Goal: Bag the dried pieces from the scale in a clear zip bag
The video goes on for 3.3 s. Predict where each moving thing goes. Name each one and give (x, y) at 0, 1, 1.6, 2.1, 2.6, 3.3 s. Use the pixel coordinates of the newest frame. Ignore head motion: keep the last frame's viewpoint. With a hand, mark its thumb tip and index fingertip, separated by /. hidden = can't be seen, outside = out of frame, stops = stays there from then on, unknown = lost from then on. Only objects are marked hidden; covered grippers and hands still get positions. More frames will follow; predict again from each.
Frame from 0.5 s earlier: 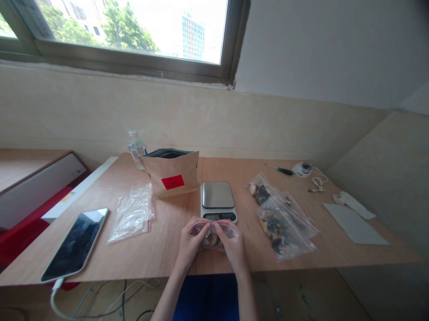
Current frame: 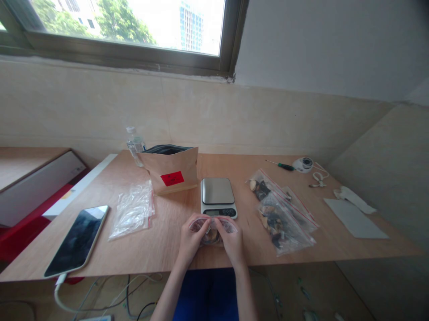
clear zip bag of dried pieces: (212, 234) (212, 233) (214, 232) (218, 234) (274, 230) (258, 195)
left hand: (209, 221)/(210, 220) (209, 221)/(211, 220) (192, 212)/(208, 217) stops
right hand: (216, 219)/(214, 220) (214, 221)/(214, 222) (238, 215)/(228, 218) (250, 215)/(240, 224) (310, 236)/(294, 226) (267, 196)/(274, 199)

